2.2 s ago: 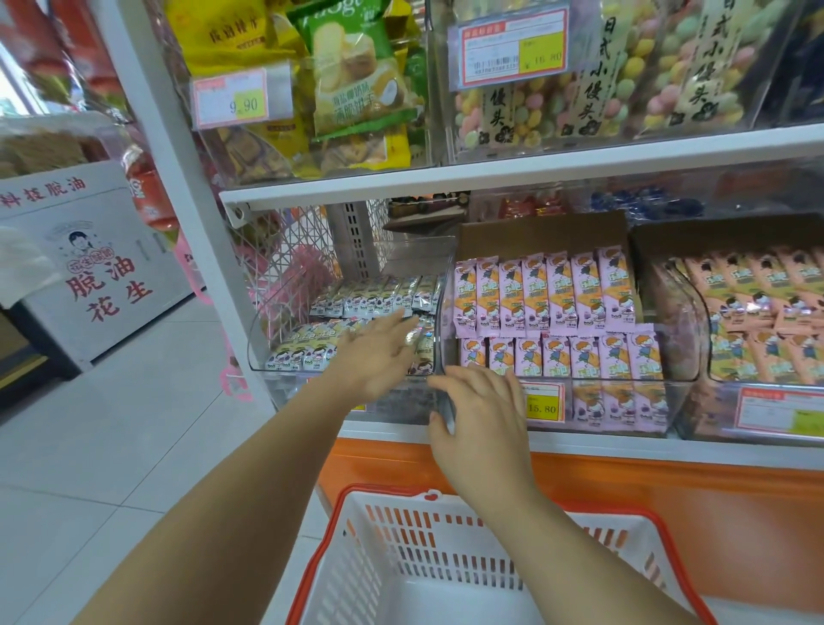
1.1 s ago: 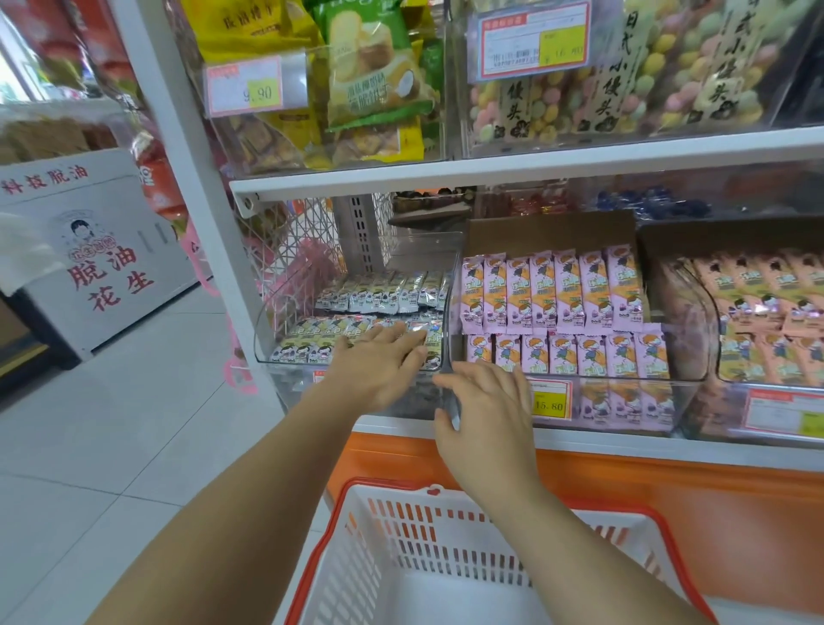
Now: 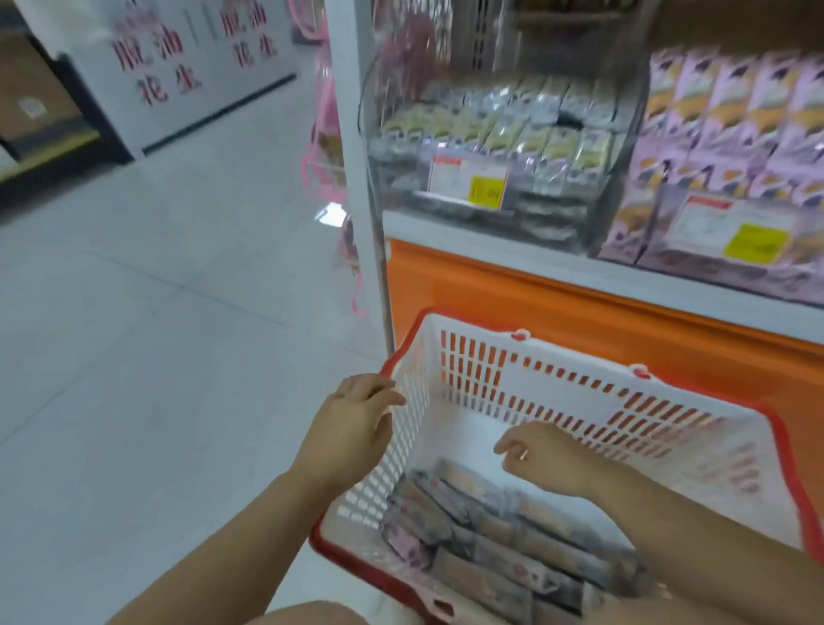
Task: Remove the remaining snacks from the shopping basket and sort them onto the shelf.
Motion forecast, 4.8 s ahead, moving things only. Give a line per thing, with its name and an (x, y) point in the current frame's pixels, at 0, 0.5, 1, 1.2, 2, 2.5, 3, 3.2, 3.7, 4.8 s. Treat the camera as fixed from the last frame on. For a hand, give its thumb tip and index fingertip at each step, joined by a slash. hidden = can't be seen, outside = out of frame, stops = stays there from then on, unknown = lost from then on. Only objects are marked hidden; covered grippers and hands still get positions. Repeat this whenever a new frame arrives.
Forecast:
pale yellow and silver snack bar: (525, 571) (537, 577) (500, 392) (531, 322) (446, 64) (442, 66) (432, 69) stops
pale yellow and silver snack bar: hidden hidden hidden hidden hidden hidden hidden hidden (467, 483) (498, 410)
left hand: (381, 421)/(400, 406) (388, 420)/(405, 406) (466, 381)/(464, 354) (551, 348)/(535, 337) (425, 110)/(414, 90) (381, 138)/(386, 107) (383, 135)/(383, 105) (377, 140)/(384, 108) (381, 388)/(400, 375) (394, 374)/(415, 363)
right hand: (502, 457)/(490, 452) (489, 570)/(489, 549) (505, 401)/(474, 377) (537, 333)/(501, 291) (437, 96)/(462, 75) (445, 41)/(451, 55) (428, 84)/(442, 36) (422, 67)/(414, 35) (469, 417)/(458, 417) (518, 404)/(496, 402)

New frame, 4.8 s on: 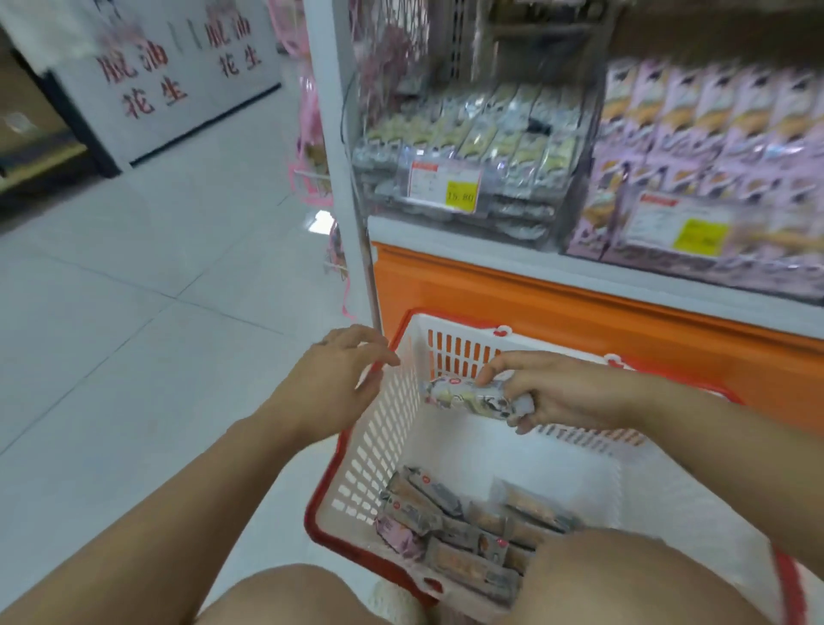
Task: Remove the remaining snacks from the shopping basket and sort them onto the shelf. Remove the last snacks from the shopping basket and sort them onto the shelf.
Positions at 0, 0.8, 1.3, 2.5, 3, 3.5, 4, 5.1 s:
pale yellow and silver snack bar: (476, 398) (493, 189) (443, 82) (434, 86) stops
pale yellow and silver snack bar: hidden hidden hidden hidden hidden hidden (497, 487) (481, 164)
left hand: (380, 369)/(399, 359) (478, 115)/(453, 125) (361, 133)/(307, 95) (355, 227)/(336, 192) (389, 406)/(392, 378) (381, 400)/(392, 372) (384, 409)/(391, 378) (466, 200)/(475, 177)
right hand: (496, 392)/(475, 391) (501, 216)/(522, 188) (446, 73)/(456, 80) (423, 247)/(410, 247) (485, 467)/(475, 464) (470, 549)/(466, 532) (507, 489)/(488, 458) (529, 126)/(493, 92)

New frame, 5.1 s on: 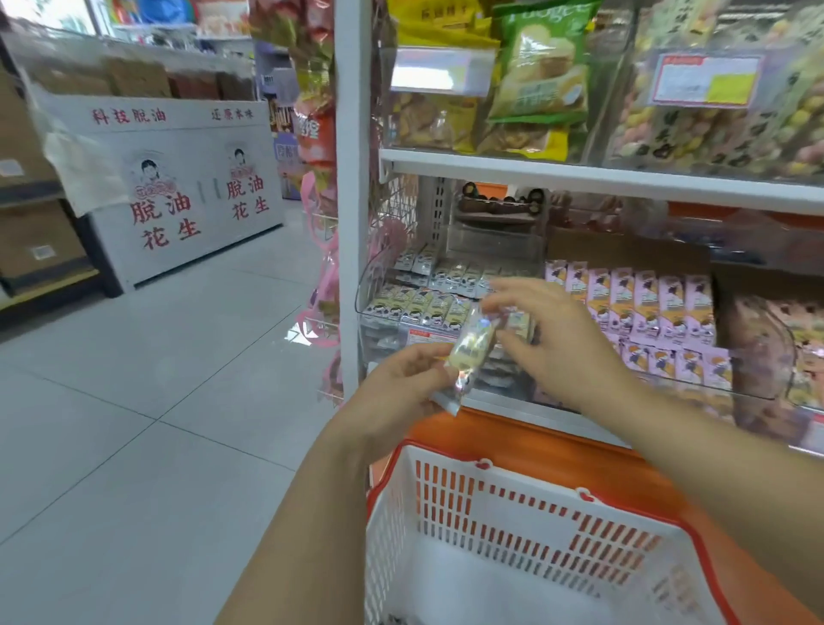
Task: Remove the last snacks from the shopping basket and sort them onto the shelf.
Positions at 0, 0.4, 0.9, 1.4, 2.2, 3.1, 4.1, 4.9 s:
pale yellow and silver snack bar: (469, 354) (439, 275) (443, 266) stops
pale yellow and silver snack bar: hidden hidden hidden hidden hidden outside (563, 467) (458, 272)
left hand: (458, 373)/(462, 355) (435, 296)/(437, 284) (398, 310)/(407, 295) (400, 311)/(408, 306) (415, 451)/(426, 444) (377, 565)/(391, 551) (533, 456)/(530, 438) (419, 294)/(416, 281)
right hand: (498, 329)/(474, 309) (436, 290)/(446, 278) (445, 248)/(450, 251) (440, 268)/(441, 250) (451, 410)/(439, 409) outside (563, 440)/(547, 443) (443, 305)/(444, 271)

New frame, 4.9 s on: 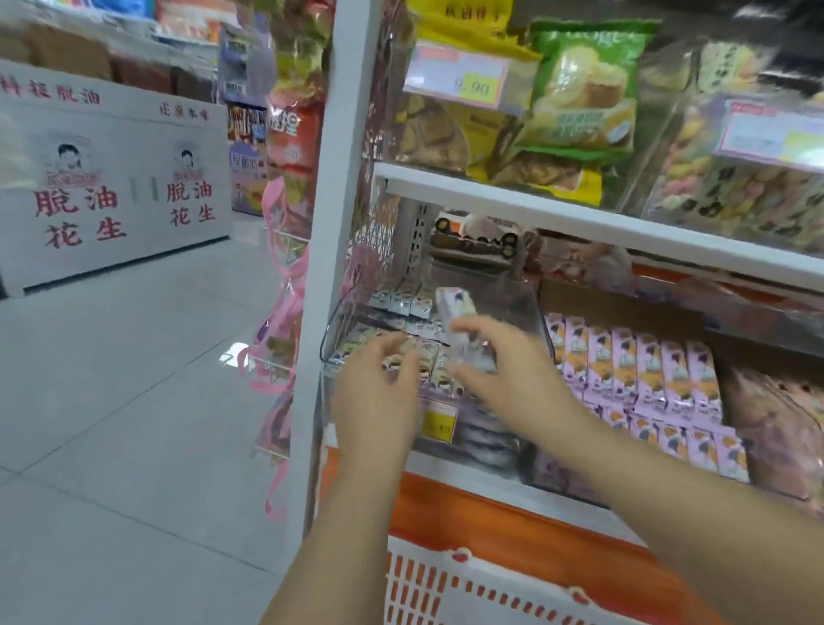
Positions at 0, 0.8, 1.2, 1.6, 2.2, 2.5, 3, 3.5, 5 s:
pale yellow and silver snack bar: (458, 322) (443, 305) stops
pale yellow and silver snack bar: hidden hidden hidden hidden hidden outside outside outside (462, 305)
left hand: (410, 346)/(405, 329) (387, 369)/(398, 361) (386, 367)/(397, 363) (388, 376)/(397, 355) outside outside outside (518, 585)/(482, 501) (429, 369)/(414, 353)
right hand: (441, 364)/(442, 320) (432, 324)/(451, 297) (445, 325)/(447, 297) (453, 340)/(443, 315) outside outside outside (548, 601)/outside (449, 324)/(462, 306)

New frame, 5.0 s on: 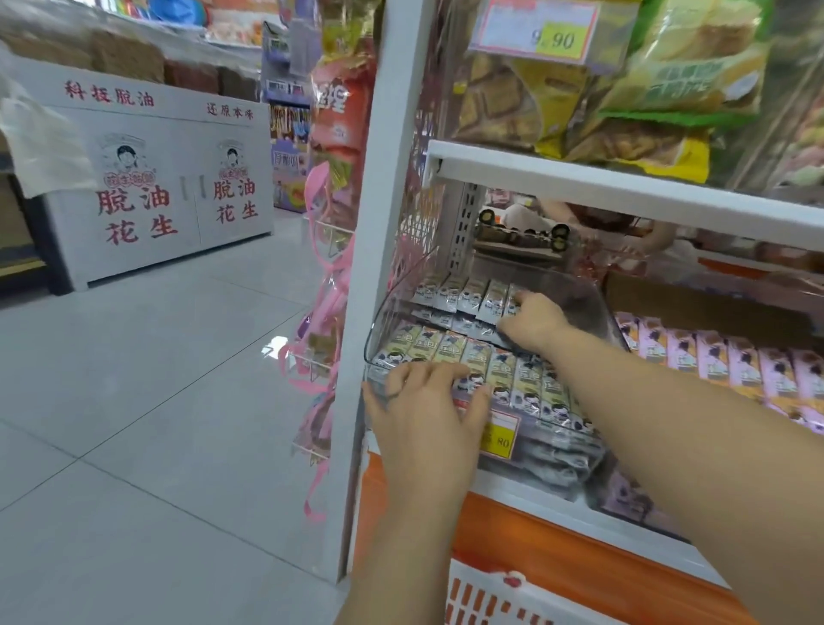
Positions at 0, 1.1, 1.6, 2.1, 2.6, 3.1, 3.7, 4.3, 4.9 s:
pale yellow and silver snack bar: hidden hidden outside outside (695, 624) (588, 388) (536, 307) stops
left hand: (485, 375)/(467, 356) outside outside outside outside (590, 381)/(521, 339) (444, 383)/(446, 361) (445, 391)/(450, 362) outside
right hand: (500, 323)/(514, 303) outside outside outside outside (647, 462)/(629, 395) (534, 326)/(536, 294) (545, 332)/(547, 289) outside

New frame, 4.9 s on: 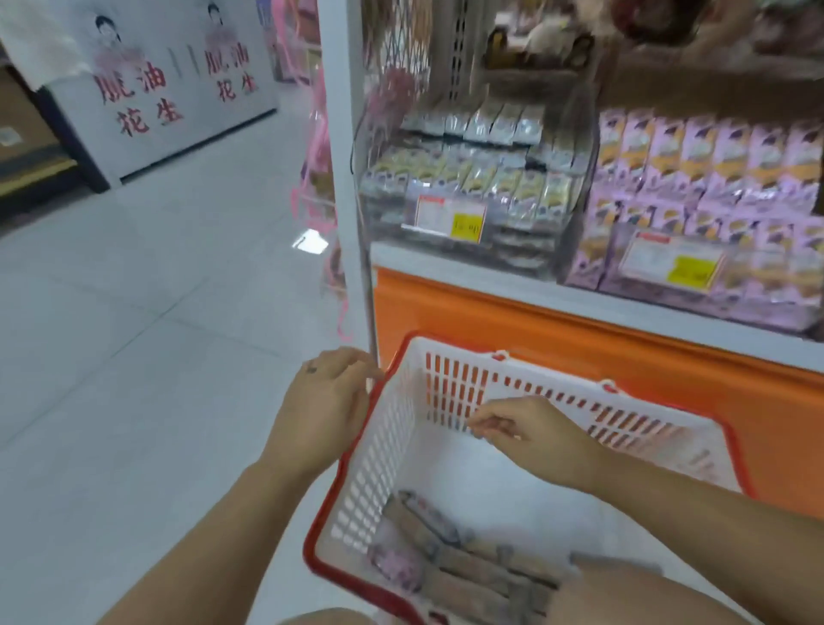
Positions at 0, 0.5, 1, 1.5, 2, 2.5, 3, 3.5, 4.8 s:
pale yellow and silver snack bar: (430, 517) (427, 513) (437, 475) (470, 362) (537, 100) (548, 104) (559, 120) (553, 127) hidden
left hand: (359, 385)/(378, 379) (366, 444)/(383, 431) (365, 441)/(383, 433) (428, 382)/(446, 336) (592, 158)/(583, 84) (547, 112)/(540, 94) (554, 139)/(554, 116) (529, 156)/(567, 106) (390, 439)/(407, 419)
right hand: (485, 428)/(464, 425) (445, 543)/(435, 542) (444, 500)/(435, 496) (493, 387)/(482, 388) (578, 132)/(540, 139) (584, 152)/(569, 133) (588, 153)/(574, 128) (590, 156)/(576, 127) (442, 539)/(438, 536)

